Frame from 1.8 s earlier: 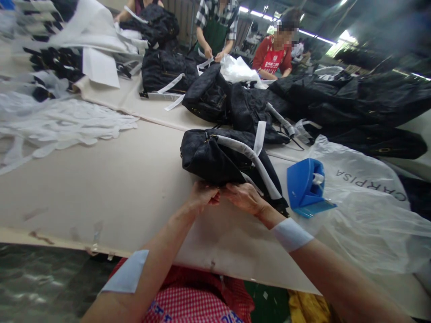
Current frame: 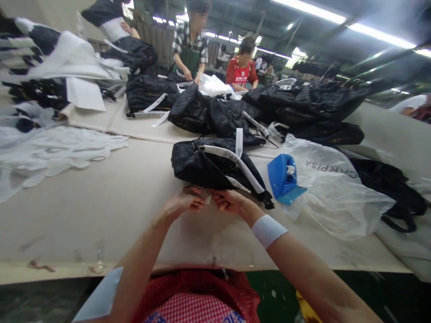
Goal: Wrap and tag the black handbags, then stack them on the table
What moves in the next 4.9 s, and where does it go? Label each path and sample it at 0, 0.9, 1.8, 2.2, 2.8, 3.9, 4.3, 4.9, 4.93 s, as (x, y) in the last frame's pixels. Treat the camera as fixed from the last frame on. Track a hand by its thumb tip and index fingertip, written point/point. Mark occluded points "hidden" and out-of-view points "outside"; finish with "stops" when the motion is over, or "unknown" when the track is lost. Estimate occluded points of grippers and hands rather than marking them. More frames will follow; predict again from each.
black handbag with wrapped strap: (215, 167) (232, 144) (240, 236) (244, 238) (244, 238) (243, 240) stops
left hand: (204, 199)/(202, 194) (203, 143)/(207, 139) (209, 200)/(220, 198) (210, 200)/(214, 197) (208, 200)/(219, 198) (218, 193)/(223, 197) (219, 194)/(220, 201) (215, 201)/(224, 206) (215, 201)/(224, 206)
right hand: (208, 193)/(217, 195) (233, 142)/(231, 132) (223, 188)/(223, 184) (224, 200)/(214, 204) (230, 200)/(226, 201) (221, 194)/(218, 194) (221, 196)/(218, 196) (227, 203)/(222, 197) (228, 200)/(223, 196)

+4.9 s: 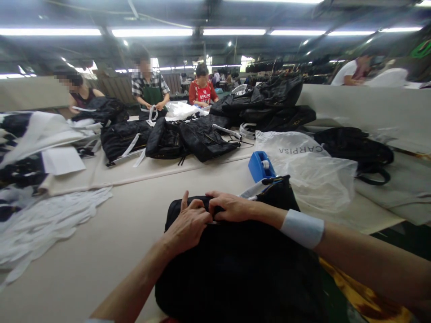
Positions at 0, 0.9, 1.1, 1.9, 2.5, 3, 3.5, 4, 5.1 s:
black handbag with wrapped strap: (237, 258) (230, 253) (228, 249) (198, 193) (199, 227) (200, 228) (188, 213) (133, 139) (133, 139)
black handbag with wrapped strap: (204, 138) (204, 138) (204, 138) (204, 138) (204, 138) (204, 138) (204, 138) (197, 138) (149, 223)
left hand: (202, 225)/(211, 227) (202, 220)/(213, 215) (181, 215)/(176, 197) (144, 210)/(148, 201) (188, 215)/(188, 196) (169, 214)/(166, 198) (124, 235)/(130, 227) (120, 167)/(118, 169) (132, 249)/(130, 242)
right hand: (215, 219)/(210, 217) (218, 203)/(211, 204) (257, 182)/(255, 178) (251, 199)/(248, 195) (214, 197)/(208, 185) (227, 192)/(228, 179) (221, 199)/(213, 194) (194, 141)/(201, 138) (209, 226)/(196, 212)

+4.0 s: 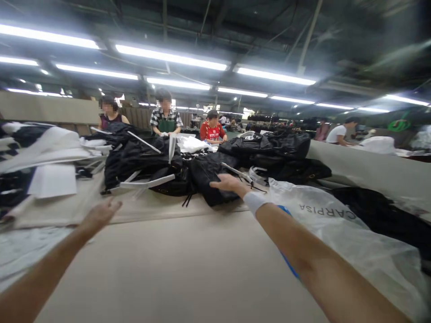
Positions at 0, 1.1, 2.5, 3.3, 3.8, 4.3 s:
black handbag with wrapped strap: (212, 179) (133, 310) outside outside outside (171, 318)
left hand: (120, 202)/(117, 204) outside outside outside outside unknown
right hand: (210, 184)/(217, 181) outside/(209, 299) outside (176, 288)/(182, 280) outside (213, 298)/(209, 293)

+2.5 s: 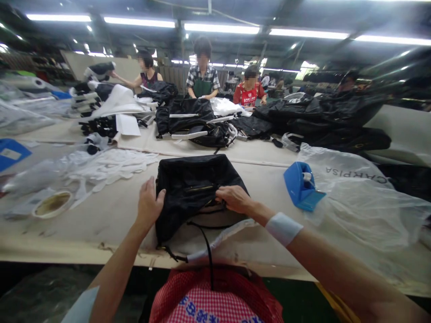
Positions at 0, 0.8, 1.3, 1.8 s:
black handbag with wrapped strap: (197, 193) (199, 189) (198, 194) (208, 187)
left hand: (164, 191)/(162, 182) (188, 219)/(193, 223) (198, 211)/(204, 201) unknown
right hand: (218, 198)/(217, 199) (212, 169)/(214, 170) (217, 202)/(220, 207) (232, 178)/(229, 178)

